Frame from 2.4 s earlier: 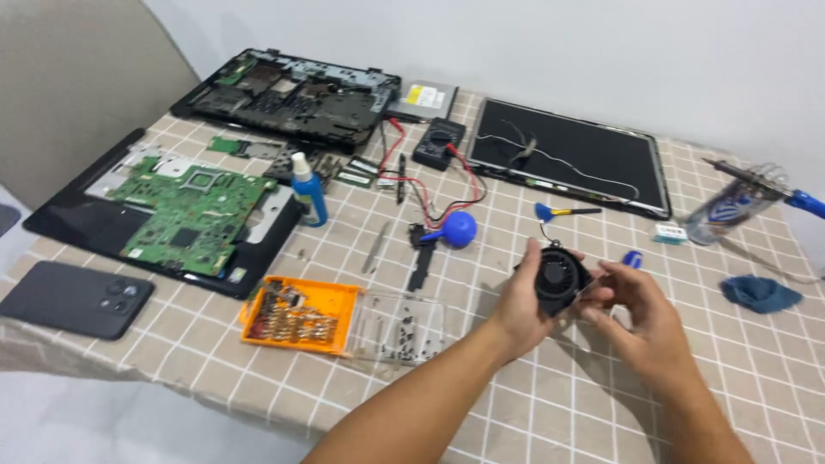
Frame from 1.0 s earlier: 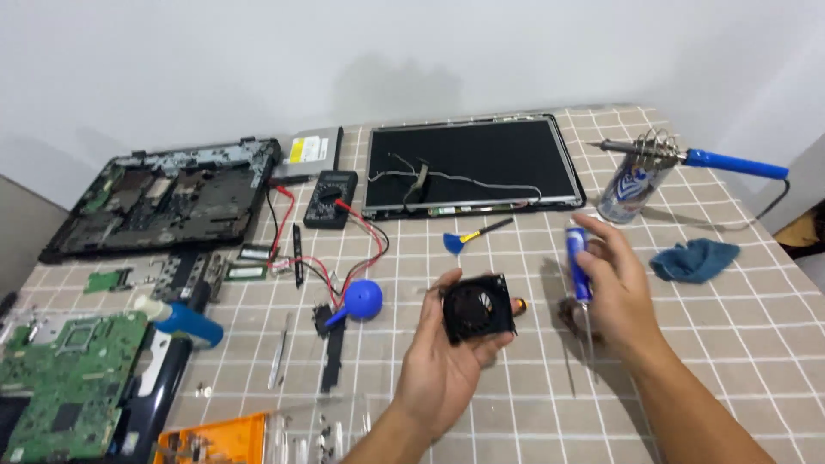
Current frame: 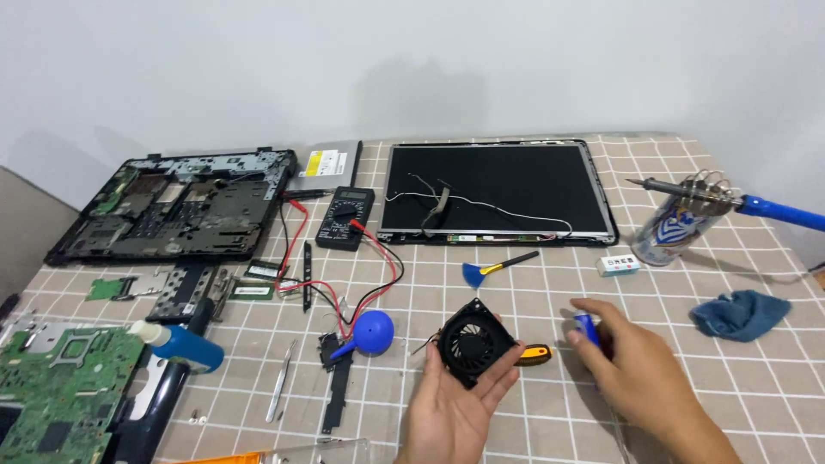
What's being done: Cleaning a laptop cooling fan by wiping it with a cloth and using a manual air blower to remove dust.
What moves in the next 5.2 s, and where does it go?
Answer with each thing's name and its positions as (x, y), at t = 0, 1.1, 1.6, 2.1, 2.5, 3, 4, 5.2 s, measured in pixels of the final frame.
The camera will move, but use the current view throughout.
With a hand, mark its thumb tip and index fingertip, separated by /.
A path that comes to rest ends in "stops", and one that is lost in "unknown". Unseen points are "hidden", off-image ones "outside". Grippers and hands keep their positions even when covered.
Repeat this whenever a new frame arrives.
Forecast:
black laptop cooling fan: (476, 343) (481, 363) (465, 357) (479, 354) (469, 341) (513, 365) (516, 364) (501, 355)
blue-handled screwdriver: (589, 335) (563, 390) stops
blue cleaning cloth: (740, 314) (728, 307) (648, 319) (517, 379) (501, 372) (522, 376) (552, 365) (596, 322)
left hand: (429, 344)/(478, 319) (435, 360)/(473, 323) (419, 361)/(452, 308) (442, 365)/(462, 313) (431, 353)/(472, 321) (478, 391)/(516, 341) (493, 378)/(493, 346) (480, 366)/(478, 340)
right hand: (572, 334)/(571, 303) (706, 309)/(733, 281) (679, 305)/(675, 294) (498, 394)/(498, 377) (494, 407)/(485, 378) (506, 380)/(521, 369) (550, 353)/(538, 350) (585, 343)/(588, 300)

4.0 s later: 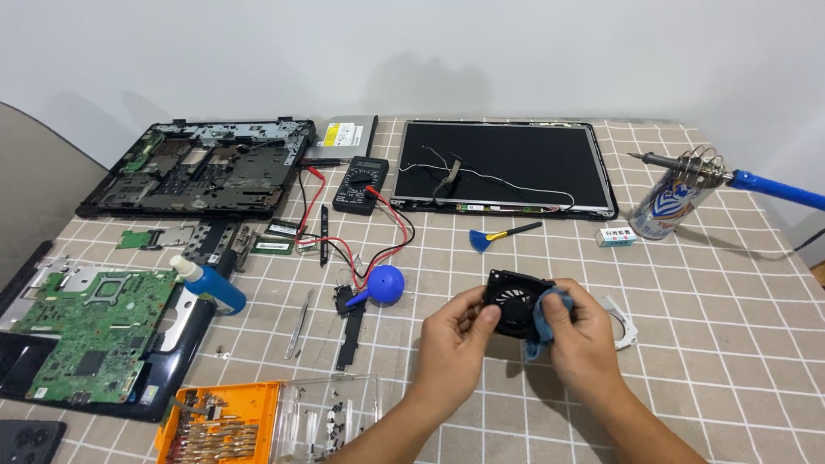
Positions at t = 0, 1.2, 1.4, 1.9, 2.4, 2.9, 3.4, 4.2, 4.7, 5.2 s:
black laptop cooling fan: (517, 303) (504, 294) (515, 298) (521, 303) (514, 306) (515, 309) (510, 308) (511, 303) (503, 297) (501, 295)
blue cleaning cloth: (548, 320) (592, 277) (562, 294) (564, 300) (550, 314) (549, 322) (536, 334) (538, 314) (523, 304) (519, 310)
left hand: (496, 310)/(497, 286) (485, 301)/(484, 282) (497, 309)/(495, 286) (511, 325)/(479, 273) (515, 327)/(517, 281) (521, 332)/(521, 285) (514, 327)/(517, 284) (515, 323)/(516, 277) (506, 315)/(505, 272) (505, 308)/(507, 271)
right hand: (548, 294)/(537, 296) (580, 284)/(585, 248) (547, 297)/(556, 277) (542, 302)/(558, 289) (544, 310)/(536, 291) (539, 313)/(538, 308) (540, 325)/(529, 317) (532, 310)/(531, 299) (527, 310)/(518, 297) (520, 327)/(502, 307)

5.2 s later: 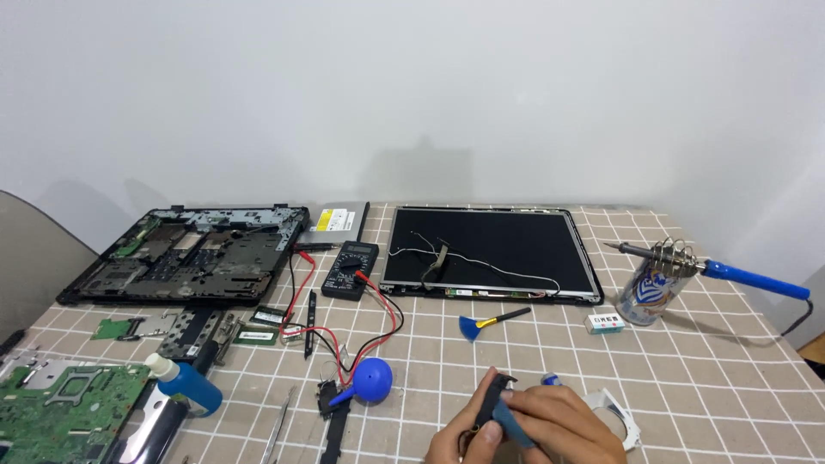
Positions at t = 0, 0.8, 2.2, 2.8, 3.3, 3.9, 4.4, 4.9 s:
black laptop cooling fan: (492, 401) (511, 408) (520, 403) (522, 426) (525, 429) (525, 429) (524, 423) (483, 382)
blue cleaning cloth: (512, 423) (529, 417) (548, 402) (543, 410) (537, 394) (560, 381) (566, 381) (568, 418)
left hand: (498, 418)/(497, 372) outside/(514, 386) (493, 418)/(499, 389) (508, 441)/(508, 399) (511, 441)/(512, 401) (502, 435)/(505, 397) (500, 431)/(498, 394) (473, 409)/(453, 386)
right hand: (513, 445)/(494, 419) (508, 444)/(526, 439) (546, 383)/(527, 359) (552, 407)/(523, 375) (547, 394)/(520, 375) (562, 372)/(532, 373) (566, 371)/(535, 375) (572, 404)/(539, 351)

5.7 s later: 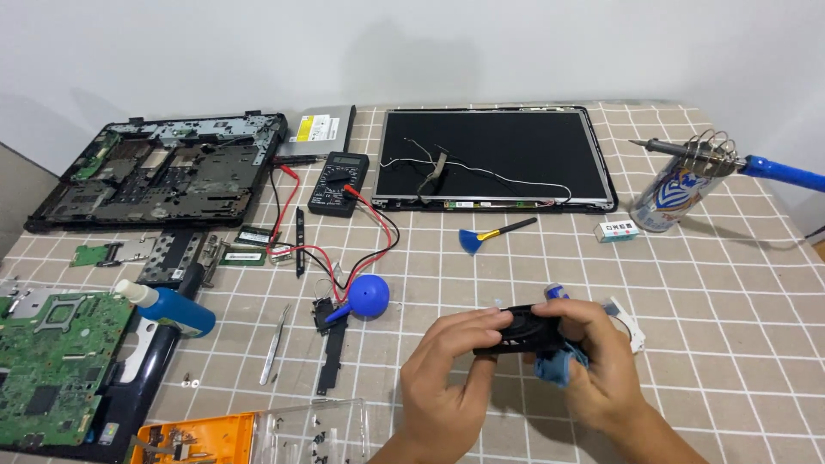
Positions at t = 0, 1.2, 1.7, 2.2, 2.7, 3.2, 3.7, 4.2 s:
black laptop cooling fan: (521, 331) (489, 320) (493, 323) (488, 319) (502, 329) (490, 322) (535, 421) (529, 427)
blue cleaning cloth: (558, 366) (579, 331) (563, 337) (565, 348) (527, 387) (556, 349) (623, 291) (608, 286)
left hand: (489, 341)/(498, 338) (473, 321)/(452, 316) (472, 319)/(466, 302) (468, 321)/(453, 288) (481, 336)/(464, 305) (476, 328)/(455, 301) (536, 411)/(540, 348) outside/(530, 342)
right hand: (564, 362)/(541, 311) (590, 307)/(581, 302) (567, 318)/(581, 313) (586, 334)/(591, 327) (515, 361)/(504, 326) (565, 328)/(539, 315) (623, 295)/(608, 251) (450, 343)/(430, 309)

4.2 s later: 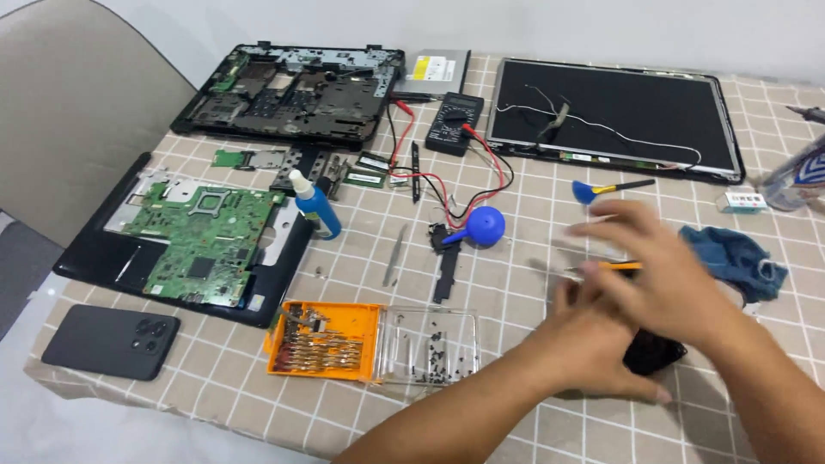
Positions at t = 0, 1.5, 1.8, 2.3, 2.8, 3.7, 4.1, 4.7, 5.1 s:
black laptop cooling fan: (651, 351) (643, 259) (650, 261) (660, 273) (668, 275) (688, 299) (673, 277) (655, 290) (662, 302)
blue rubber air blower: (483, 226) (723, 285) (731, 287) (735, 279) (752, 282) (754, 289) (748, 274) (750, 304) (753, 310)
left hand: (665, 407)/(658, 280) (658, 300)/(622, 220) (665, 305)/(634, 227) (671, 317)/(649, 240) (678, 321)/(655, 244) (687, 339)/(693, 262) (687, 320)/(657, 238) (669, 299)/(621, 257) (673, 308)/(632, 267)
right hand: (588, 266)/(569, 234) (776, 249)/(716, 259) (790, 261)/(737, 261) (785, 254)/(749, 251) (800, 269)/(773, 257) outside/(776, 274) (810, 267)/(771, 255) (757, 306)/(733, 289) outside/(735, 321)

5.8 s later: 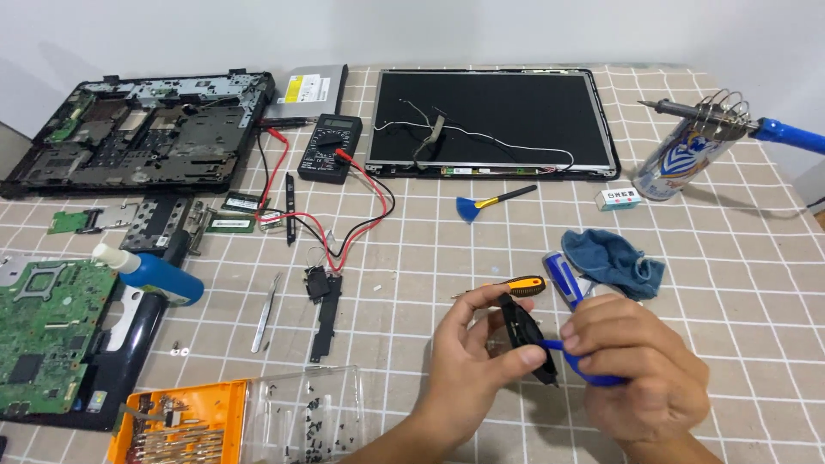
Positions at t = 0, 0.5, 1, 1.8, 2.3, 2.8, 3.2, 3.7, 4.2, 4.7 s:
black laptop cooling fan: (527, 338) (517, 338) (508, 348) (522, 357) (521, 357) (517, 350) (528, 364) (541, 377) (542, 377) (547, 368)
blue rubber air blower: (593, 360) (603, 342) (605, 344) (594, 354) (580, 366) (620, 350) (654, 365) (648, 384) (637, 380) (644, 381)
left hand: (540, 355)/(507, 293) (487, 313)/(520, 280) (461, 308)/(530, 287) (488, 325)/(550, 303) (489, 327)/(551, 305) (491, 349)/(535, 289) (550, 415)/(549, 299) (576, 445)/(564, 313) (582, 447)/(563, 309) (578, 426)/(558, 310)
right hand: (648, 391)/(580, 366) (657, 365)/(598, 346) (664, 348)/(608, 349) (643, 340)/(598, 355) (628, 365)/(590, 368) (662, 345)/(650, 341) (785, 422)/(700, 367) outside/(654, 401) (761, 417)/(681, 388) (790, 458)/(682, 403)

